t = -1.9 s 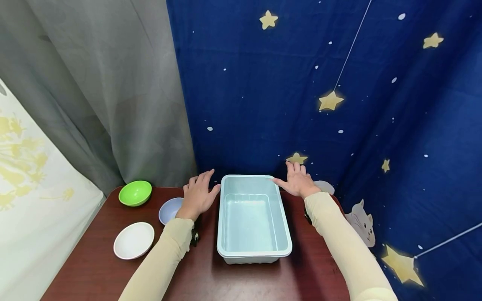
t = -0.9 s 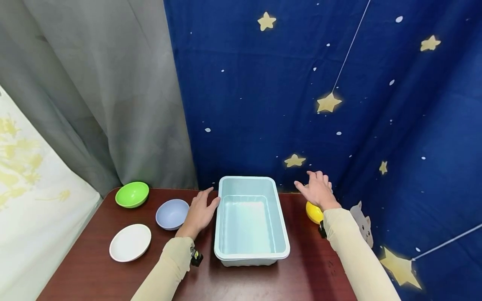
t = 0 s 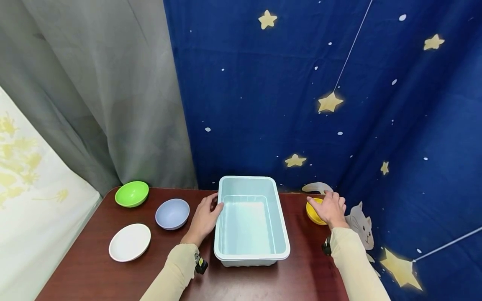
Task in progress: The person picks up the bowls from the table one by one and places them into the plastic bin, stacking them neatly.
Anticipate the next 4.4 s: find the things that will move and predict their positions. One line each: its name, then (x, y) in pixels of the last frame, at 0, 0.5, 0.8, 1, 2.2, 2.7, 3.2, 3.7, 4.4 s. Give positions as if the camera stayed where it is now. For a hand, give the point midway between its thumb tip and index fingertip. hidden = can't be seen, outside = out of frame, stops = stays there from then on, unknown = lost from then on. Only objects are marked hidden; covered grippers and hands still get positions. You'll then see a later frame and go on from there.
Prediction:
yellow bowl: (318, 212) (318, 212) (318, 212) (318, 211) (317, 210) (316, 211) (314, 211) (311, 207) (307, 196)
right hand: (313, 195) (318, 201) (318, 202) (316, 204) (314, 212) (313, 212) (310, 210) (305, 204) (300, 193)

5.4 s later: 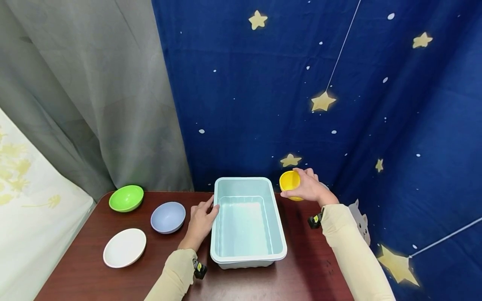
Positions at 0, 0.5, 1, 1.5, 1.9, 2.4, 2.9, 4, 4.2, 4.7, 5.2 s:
yellow bowl: (292, 185) (281, 181) (269, 179) (257, 182) (248, 189) (246, 195) (244, 198) (244, 200) (243, 200) (244, 203) (242, 207)
right hand: (284, 182) (273, 178) (261, 175) (249, 180) (240, 187) (237, 193) (235, 195) (235, 198) (235, 197) (237, 201) (236, 206)

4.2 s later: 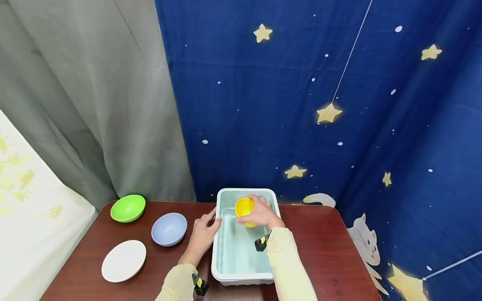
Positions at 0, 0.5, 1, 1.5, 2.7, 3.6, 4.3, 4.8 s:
yellow bowl: (246, 212) (247, 215) (245, 219) (245, 221) stops
left hand: (214, 212) (214, 213) (214, 213) (214, 213) (214, 213) (212, 210) (185, 205) (174, 211)
right hand: (238, 208) (240, 212) (238, 217) (237, 220) (239, 217) (235, 207) (242, 201) (259, 204)

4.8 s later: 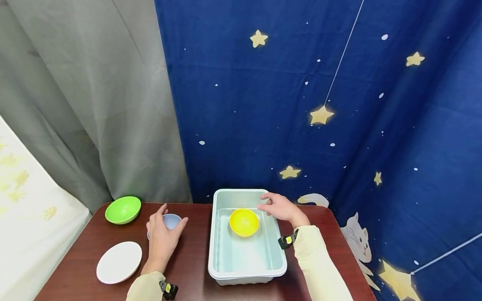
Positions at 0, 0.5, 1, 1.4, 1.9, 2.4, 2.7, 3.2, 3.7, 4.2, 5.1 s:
left hand: (171, 212) (165, 218) (160, 221) (157, 222) (158, 225) (163, 226) (164, 225) (165, 225) (163, 226) (163, 226) (165, 222)
right hand: (255, 204) (263, 212) (267, 219) stops

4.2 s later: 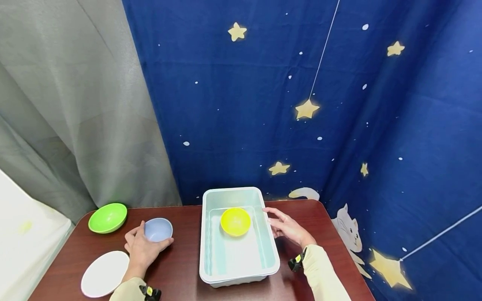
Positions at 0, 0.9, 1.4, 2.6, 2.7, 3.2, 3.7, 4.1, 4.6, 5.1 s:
light blue bowl: (157, 233) (158, 231) (159, 231) (168, 229) (170, 229) (178, 225) (185, 221) (192, 215) (203, 208) (214, 204)
left hand: (152, 232) (153, 228) (155, 224) (169, 226) (172, 225) (180, 223) (187, 219) (194, 212) (204, 207) (215, 202)

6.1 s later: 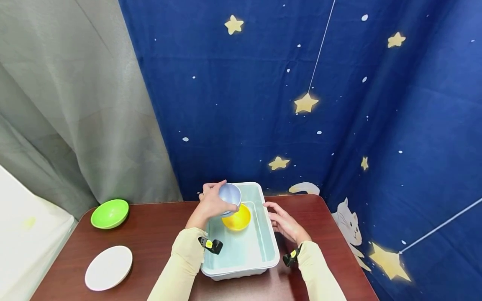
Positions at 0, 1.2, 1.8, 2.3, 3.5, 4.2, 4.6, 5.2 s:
light blue bowl: (228, 199) (235, 199) (237, 201) (238, 202) (238, 209) (240, 213) stops
left hand: (227, 195) (235, 194) (236, 197) (237, 198) (238, 205) (240, 210) stops

